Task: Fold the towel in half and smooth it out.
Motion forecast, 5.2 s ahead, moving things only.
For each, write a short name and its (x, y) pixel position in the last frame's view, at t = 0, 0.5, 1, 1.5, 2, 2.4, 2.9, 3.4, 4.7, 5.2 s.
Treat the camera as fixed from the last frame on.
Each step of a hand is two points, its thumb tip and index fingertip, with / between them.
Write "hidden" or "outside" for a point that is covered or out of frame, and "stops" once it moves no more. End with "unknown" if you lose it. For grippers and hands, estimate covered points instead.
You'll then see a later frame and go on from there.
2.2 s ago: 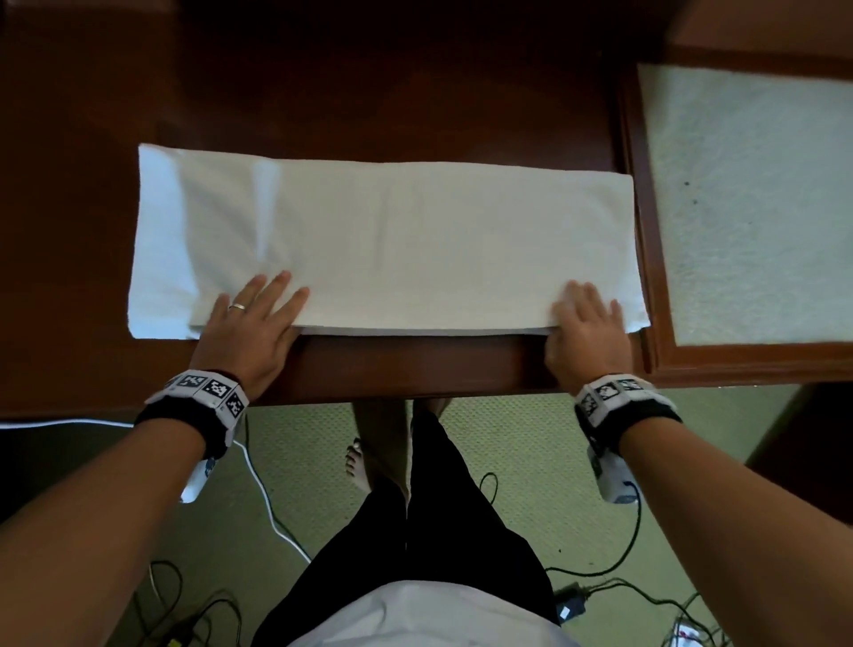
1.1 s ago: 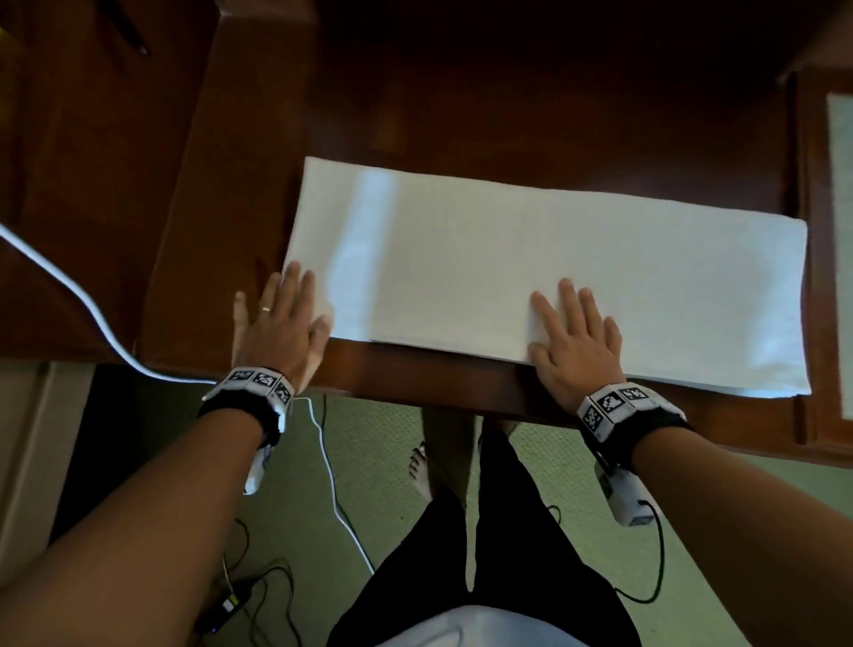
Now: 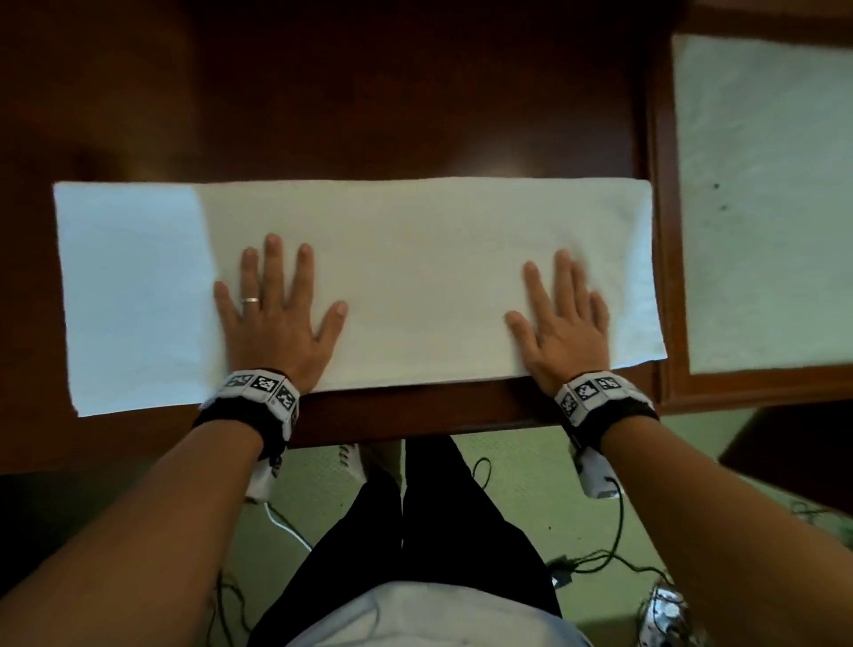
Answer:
white hotel towel with gold lettering: (367, 284) (367, 284) (367, 284) (367, 284) (367, 284) (366, 274) (405, 261) (408, 264) (424, 249) (392, 255)
left hand: (338, 307)/(302, 251) (373, 309)/(341, 252) (374, 307)/(340, 250) (382, 349)/(369, 289) (412, 325)/(384, 269) (382, 306)/(344, 247) (410, 297)/(376, 245) (498, 282)/(457, 216) (542, 328)/(525, 310) (481, 276)/(449, 222)
right hand: (517, 314)/(534, 265) (388, 295)/(388, 240) (563, 252)/(591, 208) (594, 380)/(614, 339) (659, 319)/(654, 308) (605, 278)/(614, 276) (644, 208)/(657, 196) (578, 196)/(569, 142) (668, 244)/(663, 246) (618, 222)/(632, 199)

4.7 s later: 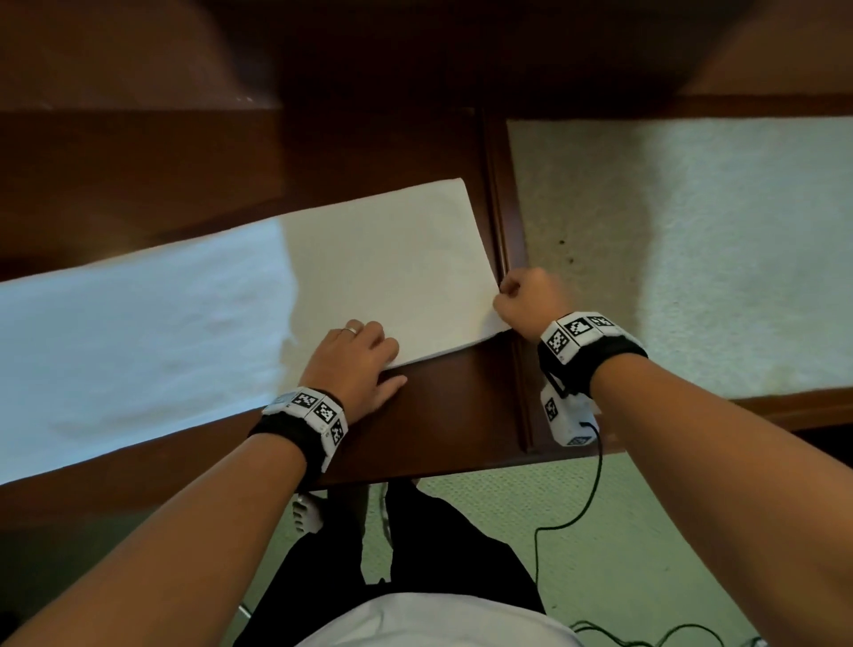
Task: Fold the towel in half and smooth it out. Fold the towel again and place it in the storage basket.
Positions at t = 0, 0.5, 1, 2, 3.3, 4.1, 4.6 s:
white hotel towel with gold lettering: (253, 317) (238, 324) (272, 297) (277, 305) (360, 296) (351, 300) (354, 310)
left hand: (396, 382)/(379, 365) (334, 337)/(307, 290) (293, 335)/(275, 301) (119, 356)/(133, 319) (270, 389)/(275, 359) (238, 403)/(237, 388) (241, 421)/(243, 407)
right hand: (504, 298)/(505, 300) (466, 280)/(482, 259) (483, 178)/(491, 166) (278, 392)/(273, 358) (413, 417)/(409, 392) (404, 446)/(394, 415) (410, 463)/(406, 445)

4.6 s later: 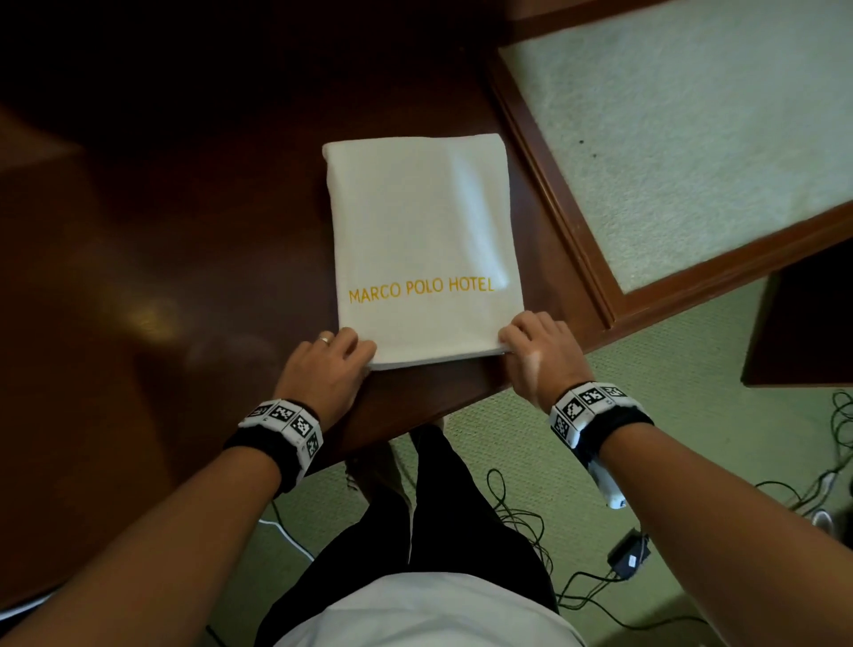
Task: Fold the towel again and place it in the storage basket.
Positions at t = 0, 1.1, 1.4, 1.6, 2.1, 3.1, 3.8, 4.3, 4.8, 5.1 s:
white hotel towel with gold lettering: (424, 248) (424, 264) (428, 267) (428, 267) (428, 267) (431, 265) (435, 274) (430, 272) (436, 273) (437, 273)
left hand: (358, 373)/(358, 358) (382, 317)/(352, 271) (407, 272)/(385, 223) (375, 259)/(349, 214) (387, 204)/(363, 161) (372, 338)/(353, 347) (374, 367)/(375, 367) (402, 370)/(389, 308) (398, 310)/(355, 306) (415, 320)/(361, 312)
right hand: (519, 364)/(512, 348) (487, 306)/(497, 274) (445, 273)/(447, 228) (478, 256)/(484, 224) (457, 193)/(464, 156) (521, 316)/(534, 321) (529, 339)/(545, 348) (497, 343)/(499, 299) (497, 292)/(522, 289) (485, 301)/(518, 294)

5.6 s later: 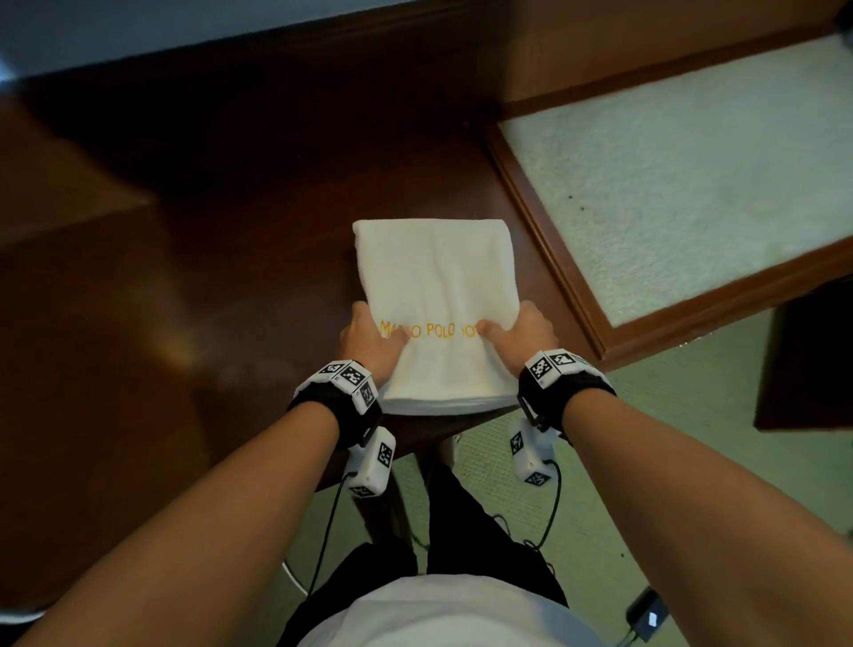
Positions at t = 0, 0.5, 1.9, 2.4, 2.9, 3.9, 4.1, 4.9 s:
white hotel towel with gold lettering: (437, 313) (464, 266) outside outside outside outside outside outside
left hand: (404, 327)/(377, 321) (418, 245)/(379, 227) outside outside outside outside outside outside
right hand: (481, 322)/(508, 318) (526, 265)/(558, 253) outside outside outside outside outside outside

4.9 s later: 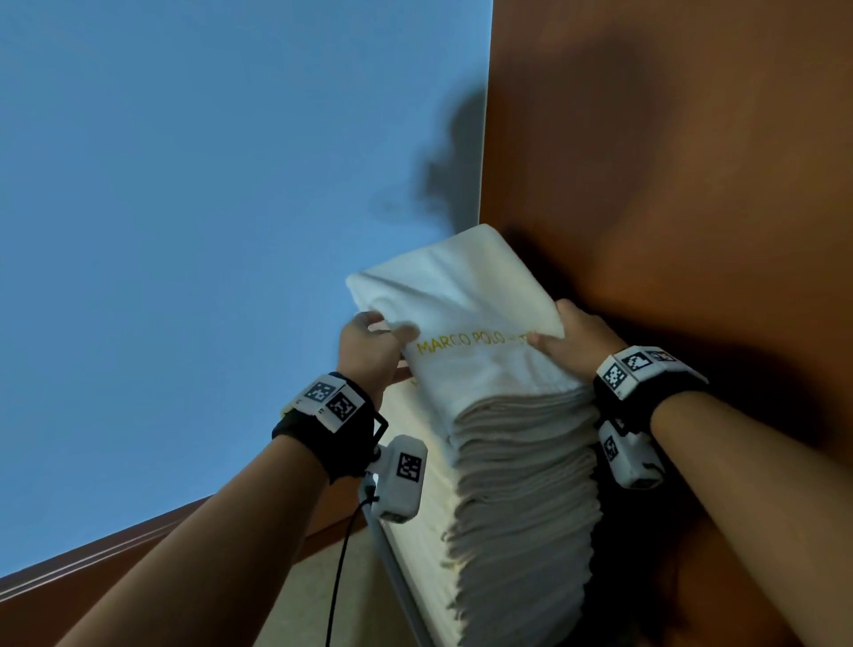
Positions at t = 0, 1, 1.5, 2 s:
white hotel towel with gold lettering: (469, 324) (474, 341) stops
left hand: (411, 331)/(393, 323) (466, 342)/(460, 310) (466, 338)/(462, 293) (445, 316)/(445, 282)
right hand: (529, 337)/(550, 321) (462, 391)/(480, 355) stops

